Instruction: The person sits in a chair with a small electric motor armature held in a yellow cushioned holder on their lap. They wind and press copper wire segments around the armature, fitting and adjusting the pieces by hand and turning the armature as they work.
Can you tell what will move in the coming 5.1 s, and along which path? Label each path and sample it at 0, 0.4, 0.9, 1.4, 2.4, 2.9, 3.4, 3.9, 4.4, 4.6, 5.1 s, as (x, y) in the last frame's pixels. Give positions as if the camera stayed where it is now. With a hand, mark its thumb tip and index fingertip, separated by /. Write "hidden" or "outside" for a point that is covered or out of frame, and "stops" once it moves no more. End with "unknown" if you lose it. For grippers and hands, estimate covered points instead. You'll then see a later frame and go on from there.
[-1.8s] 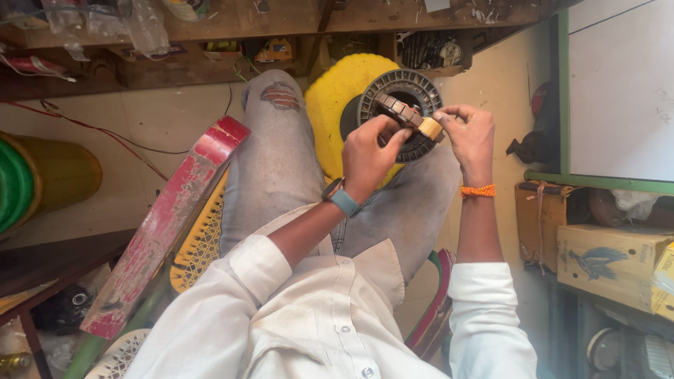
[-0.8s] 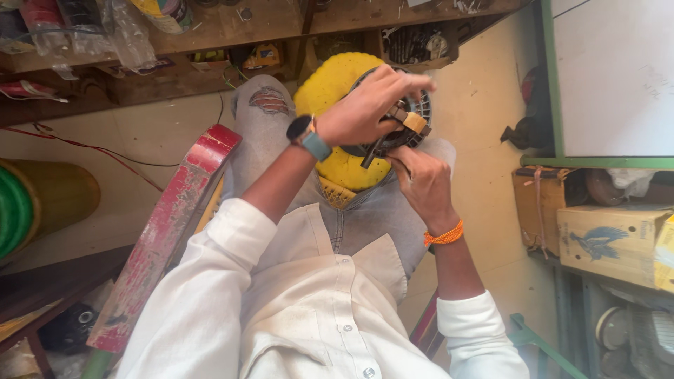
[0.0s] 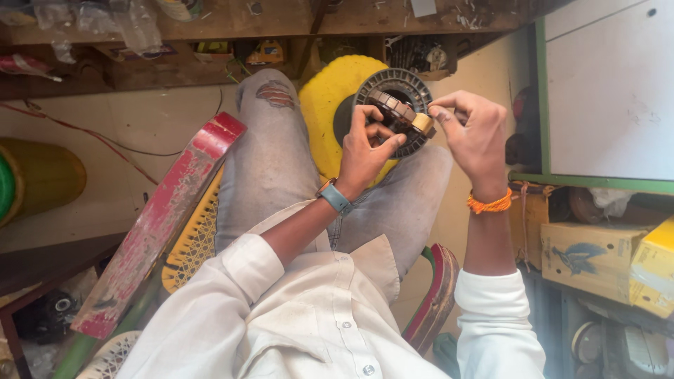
segmented metal motor armature with tan tape: (401, 112) (403, 111) (416, 121) (413, 120) (401, 111) (403, 111) (413, 119) (407, 120) (410, 120) (400, 113) (400, 112)
left hand: (401, 136)/(378, 118) (401, 128)/(377, 107) (417, 141)/(427, 112) (408, 132)/(443, 68) (406, 158)/(402, 148) (405, 129)/(398, 128) (414, 138)/(432, 101) (407, 134)/(434, 75) (393, 140)/(408, 129) (397, 165)/(400, 151) (401, 139)/(395, 138)
right hand: (438, 110)/(439, 106) (422, 106)/(421, 105) (435, 116)/(435, 115) (453, 139)/(452, 140) (420, 152)/(426, 147) (433, 95)/(439, 96) (438, 115)/(441, 117) (431, 144)/(432, 146) (391, 162)/(396, 156) (401, 171)/(404, 162) (438, 104)/(441, 102)

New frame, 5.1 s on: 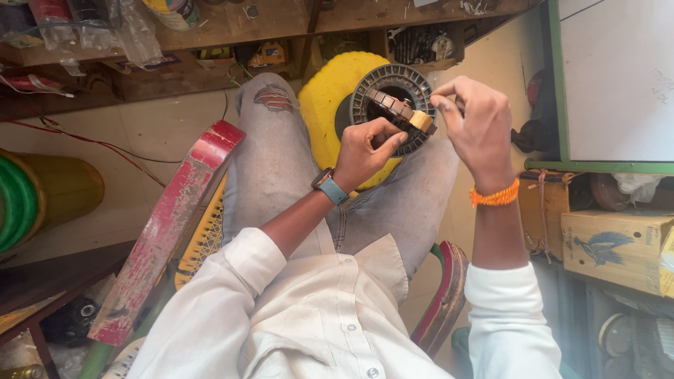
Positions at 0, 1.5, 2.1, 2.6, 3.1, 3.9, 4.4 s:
segmented metal motor armature with tan tape: (400, 109) (405, 116) (401, 113) (399, 110) (402, 109) (406, 115) (414, 118)
left hand: (402, 137)/(396, 136) (404, 131)/(428, 79) (395, 168)/(395, 159) (405, 128)/(402, 128) (402, 129)/(390, 118) (401, 126)/(443, 73) (396, 140)/(410, 130)
right hand: (438, 99)/(441, 97) (423, 147)/(424, 144) (401, 173)/(402, 165) (433, 103)/(431, 98) (427, 103)/(429, 102) (423, 141)/(427, 140) (394, 171)/(400, 168)

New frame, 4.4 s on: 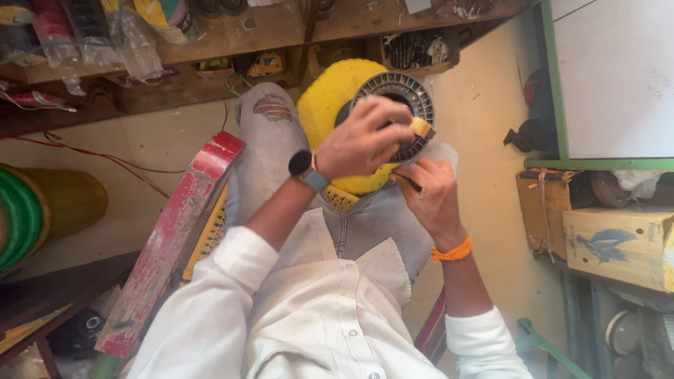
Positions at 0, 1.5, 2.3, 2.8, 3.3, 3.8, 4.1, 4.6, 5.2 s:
segmented metal motor armature with tan tape: (411, 124) (412, 123) (406, 123) (400, 117) (399, 114) (400, 117) (409, 122) (407, 122) (399, 117)
left hand: (395, 146)/(408, 136) (415, 145)/(432, 92) (407, 132)/(421, 105) (401, 169)/(399, 160) (403, 128)/(401, 127) (404, 142)/(405, 123) (405, 126)/(441, 89) (408, 137)/(437, 72) (400, 164)/(399, 155)
right hand: (394, 176)/(399, 174) (432, 98)/(433, 95) (391, 164)/(392, 158) (398, 180)/(402, 175) (429, 94)/(432, 90) (437, 98)/(443, 96) (458, 122)/(457, 123) (414, 160)/(414, 153) (408, 166)/(411, 159)

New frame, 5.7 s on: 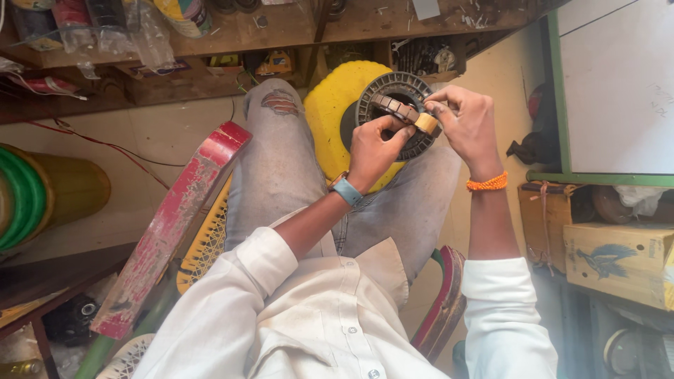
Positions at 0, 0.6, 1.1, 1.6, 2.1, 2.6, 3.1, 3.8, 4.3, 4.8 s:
segmented metal motor armature with tan tape: (405, 113) (416, 123) (407, 121) (402, 121) (399, 116) (397, 121) (393, 122) (394, 123) (403, 126) (402, 122)
left hand: (410, 129)/(408, 124) (419, 132)/(452, 90) (402, 135)/(421, 117) (399, 132)/(439, 94) (407, 130)/(438, 107) (397, 131)/(425, 109) (384, 130)/(412, 112) (379, 129)/(409, 112) (398, 153)/(422, 126) (409, 138)/(416, 115)
right hand: (433, 102)/(430, 97) (439, 113)/(440, 113) (430, 136)/(434, 136) (410, 148)/(411, 141) (420, 135)/(420, 124) (426, 137)/(420, 130) (430, 138)/(421, 132) (406, 158)/(398, 147) (393, 157)/(397, 153) (398, 154)/(394, 145)

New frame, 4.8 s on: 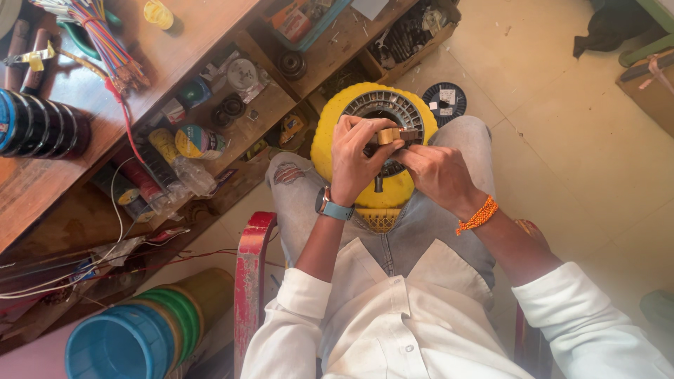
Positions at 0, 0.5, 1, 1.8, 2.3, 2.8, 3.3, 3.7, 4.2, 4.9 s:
left hand: (402, 144)/(393, 123) (388, 176)/(389, 164) (401, 146)/(402, 147) (396, 140)/(369, 139) (403, 142)/(384, 81) (403, 141)/(397, 89) (408, 169)/(401, 163) (400, 146)/(394, 147) (399, 150)/(376, 138) (404, 142)/(395, 93)
right hand: (406, 160)/(396, 154) (403, 186)/(397, 182) (405, 106)/(400, 101) (406, 97)/(409, 92) (427, 107)/(428, 104) (403, 167)/(403, 161) (410, 173)/(413, 167) (402, 107)/(406, 103) (411, 99)/(413, 94) (414, 156)/(414, 150)

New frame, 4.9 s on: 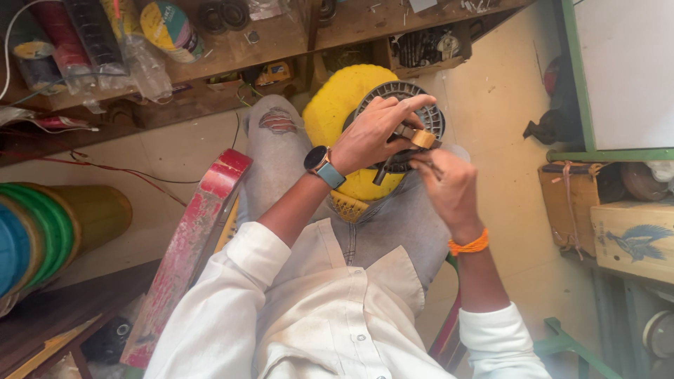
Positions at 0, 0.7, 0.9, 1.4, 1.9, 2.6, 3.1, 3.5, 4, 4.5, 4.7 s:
left hand: (408, 144)/(431, 96) (409, 163)/(406, 156) (409, 152)/(404, 148) (410, 141)/(401, 137) (411, 143)/(438, 94) (400, 162)/(411, 150) (406, 155)/(402, 152) (413, 141)/(406, 140) (415, 150)/(432, 104) (408, 146)/(429, 83) (411, 148)/(433, 86)
right hand: (414, 162)/(417, 157) (438, 158)/(442, 151) (433, 124)/(435, 118) (430, 114)/(431, 113) (451, 147)/(451, 145) (405, 173)/(405, 170) (441, 132)/(450, 131) (433, 100)/(437, 98) (446, 112)/(451, 109) (457, 154)/(461, 153) (445, 158)/(449, 157)

